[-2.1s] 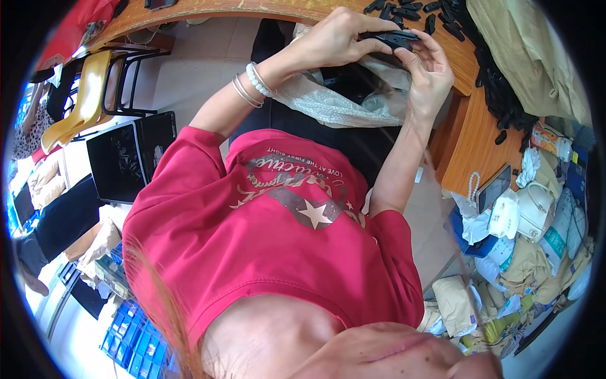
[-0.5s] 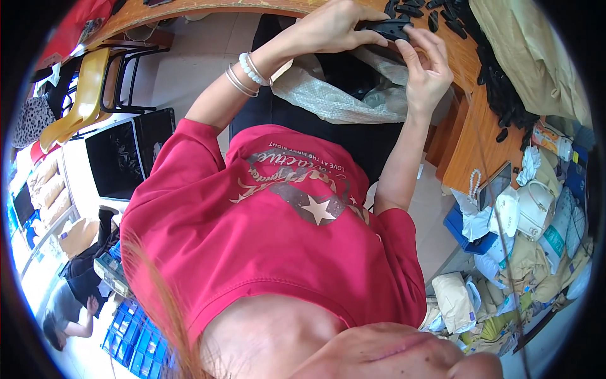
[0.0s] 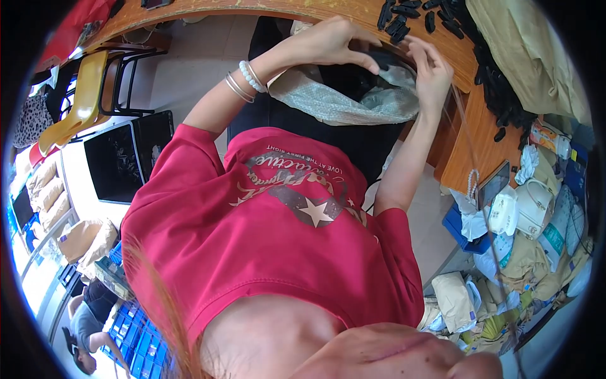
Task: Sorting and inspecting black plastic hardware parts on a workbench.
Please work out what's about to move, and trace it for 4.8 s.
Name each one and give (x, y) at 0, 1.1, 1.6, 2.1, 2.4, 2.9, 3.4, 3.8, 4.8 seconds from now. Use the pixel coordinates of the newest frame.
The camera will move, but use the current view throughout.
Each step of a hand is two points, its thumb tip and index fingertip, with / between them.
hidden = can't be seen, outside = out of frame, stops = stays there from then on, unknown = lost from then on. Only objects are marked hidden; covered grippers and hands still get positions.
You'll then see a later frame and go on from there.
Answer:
black plastic clip: hidden (386, 10) (385, 17) (377, 26) hidden hidden hidden hidden hidden
black plastic clip: hidden hidden hidden hidden (348, 0) (387, 11) (391, 25) (390, 32) hidden
left hand: (376, 64)/(378, 45) (371, 2)/(382, 18) (382, 33)/(390, 14) (393, 36)/outside outside outside/(371, 4) (397, 28)/(397, 22) (398, 49)/(393, 25) (388, 59)/(394, 42)
right hand: (409, 45)/(407, 37) (404, 27)/(401, 16) (397, 33)/(403, 24) (389, 36)/(396, 26) (394, 21)/(416, 22) (408, 36)/(410, 17) (408, 37)/(409, 31) (409, 44)/(413, 38) (414, 40)/(411, 33)

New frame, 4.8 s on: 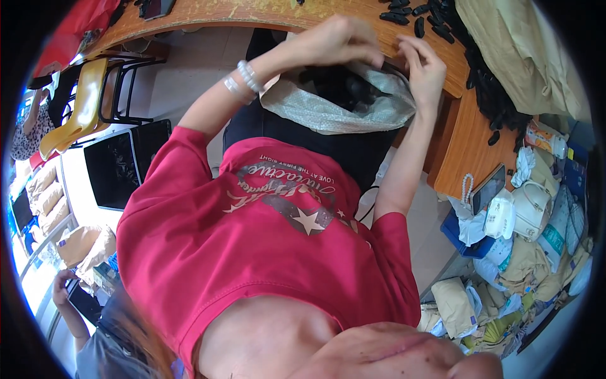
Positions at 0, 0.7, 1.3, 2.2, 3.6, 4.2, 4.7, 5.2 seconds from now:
black plastic clip: hidden (365, 10) (376, 30) (351, 36) hidden hidden hidden hidden
black plastic clip: hidden hidden hidden hidden (369, 7) (361, 15) (369, 24) (355, 34)
black plastic lever piece: (419, 27) (407, 41) (388, 43) (354, 41) hidden hidden hidden hidden
black plastic lever piece: hidden hidden hidden hidden (400, 36) (372, 40) (374, 37) (360, 41)
left hand: (376, 66)/(382, 49) (365, 7)/(361, 4) (376, 37)/(385, 29) (352, 46)/(362, 31) (368, 17)/(365, 8) (365, 26)/(365, 9) (357, 23)/(360, 30) (358, 48)/(361, 34)
right hand: (402, 45)/(399, 38) (405, 38)/(412, 30) (383, 50)/(388, 39) (363, 38)/(373, 32) (402, 43)/(409, 36) (382, 44)/(380, 34) (380, 45)/(383, 34) (367, 49)/(380, 32)

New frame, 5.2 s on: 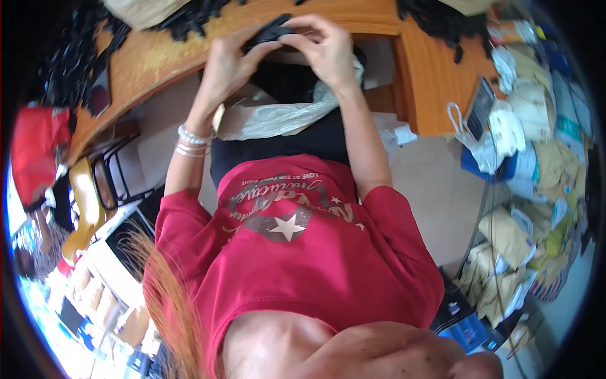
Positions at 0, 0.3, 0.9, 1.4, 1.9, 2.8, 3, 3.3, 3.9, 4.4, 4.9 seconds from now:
black plastic clip: (267, 33) (284, 39) hidden hidden hidden hidden hidden hidden hidden hidden hidden
black plastic clip: hidden hidden hidden (280, 10) (275, 21) hidden hidden hidden hidden hidden hidden
black plastic clip: hidden hidden hidden hidden hidden hidden outside outside (281, 15) hidden hidden
black plastic lever piece: (275, 36) (292, 39) hidden hidden hidden hidden hidden hidden hidden hidden hidden
black plastic lever piece: hidden hidden outside (286, 18) (286, 20) hidden hidden hidden hidden hidden hidden
black plastic lever piece: hidden hidden hidden hidden hidden (303, 3) (296, 12) (283, 11) (289, 14) hidden hidden
left hand: (275, 44)/(273, 30) (281, 48)/(279, 31) outside (269, 12)/(276, 17) (279, 30)/(276, 12) outside outside (280, 9)/(282, 2) (270, 28)/(272, 5) outside outside
right hand: (285, 40)/(288, 18) (296, 44)/(295, 24) outside (298, 13)/(292, 3) (288, 18)/(292, 1) (305, 6)/(307, 2) (307, 11)/(298, 3) (294, 13)/(289, 3) (290, 20)/(293, 4) outside outside

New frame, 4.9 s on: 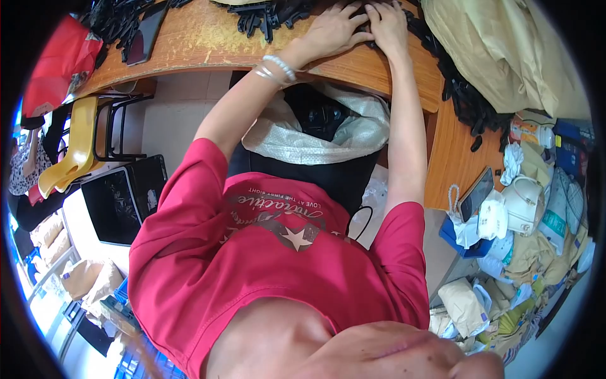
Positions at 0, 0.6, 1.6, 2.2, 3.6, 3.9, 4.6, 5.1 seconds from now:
pile of black plastic parts: (468, 99) (464, 92) (448, 74) (434, 63) (443, 83) (449, 84) (382, 34) (382, 34)
plain tan sack: (497, 57) (504, 58) (511, 67) (497, 28) stops
left hand: (370, 36)/(367, 12) (447, 32)/(438, 32) (452, 18)/(450, 21) (420, 97)/(435, 65) (395, 72)/(404, 35) (406, 86)/(414, 47) (234, 4)/outside (234, 11)/outside
right hand: (374, 7)/(369, 1) (480, 105)/(485, 112) (445, 56)/(454, 71) (448, 57)/(450, 64) (426, 52)/(427, 42) (460, 91)/(469, 92) (411, 80)/(420, 73) (318, 47)/(319, 35)

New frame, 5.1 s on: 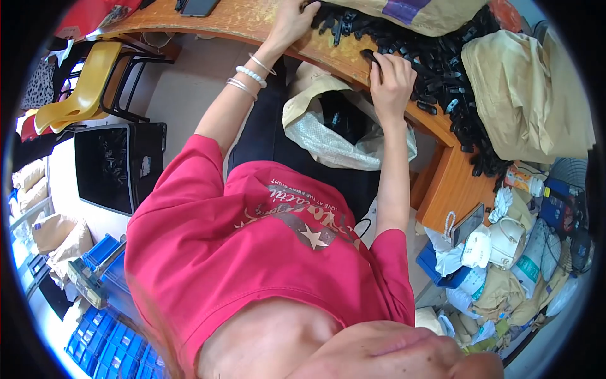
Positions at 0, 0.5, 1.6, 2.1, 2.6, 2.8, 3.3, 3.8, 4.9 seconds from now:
tan sack with printed logo: (417, 11) outside hidden hidden (438, 7) stops
right hand: (373, 64)/(378, 54) (311, 41)/(311, 18) (310, 42)/(303, 27) (301, 32)/(300, 20) (308, 31)/(303, 16) (306, 35)/(302, 24) (331, 38)/(342, 18) (342, 38)/(349, 22) (316, 48)/(322, 23)

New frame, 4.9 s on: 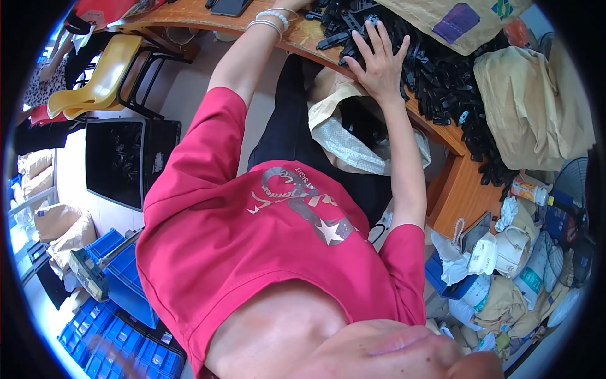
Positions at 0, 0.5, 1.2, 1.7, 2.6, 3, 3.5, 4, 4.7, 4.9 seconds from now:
black plastic clip: hidden (364, 61) (395, 107) (398, 89) (404, 120) (395, 115) hidden hidden hidden hidden
black plastic clip: hidden hidden hidden hidden hidden hidden hidden (384, 74) (401, 120) (396, 123)
black plastic lever piece: hidden hidden hidden (420, 110) (411, 125) (402, 118) hidden hidden hidden hidden
black plastic lever piece: hidden hidden hidden hidden hidden hidden (407, 101) (408, 108) (406, 124) (403, 126)
left hand: outside (355, 69)/(352, 61) (387, 116)/(384, 113) (393, 97)/(391, 99) (399, 128)/(409, 110) (397, 116)/(396, 110) (394, 65)/(388, 58) (383, 74)/(379, 73) (395, 126)/(404, 110) (390, 133)/(396, 117)
right hand: (344, 56)/(352, 33) (397, 52)/(401, 35) (425, 112)/(425, 103) (422, 115)/(425, 111) (412, 126)/(424, 115) (403, 117)/(408, 111) (405, 106)/(413, 101) (404, 112)/(412, 105) (403, 124)/(417, 111) (403, 128)/(410, 118)

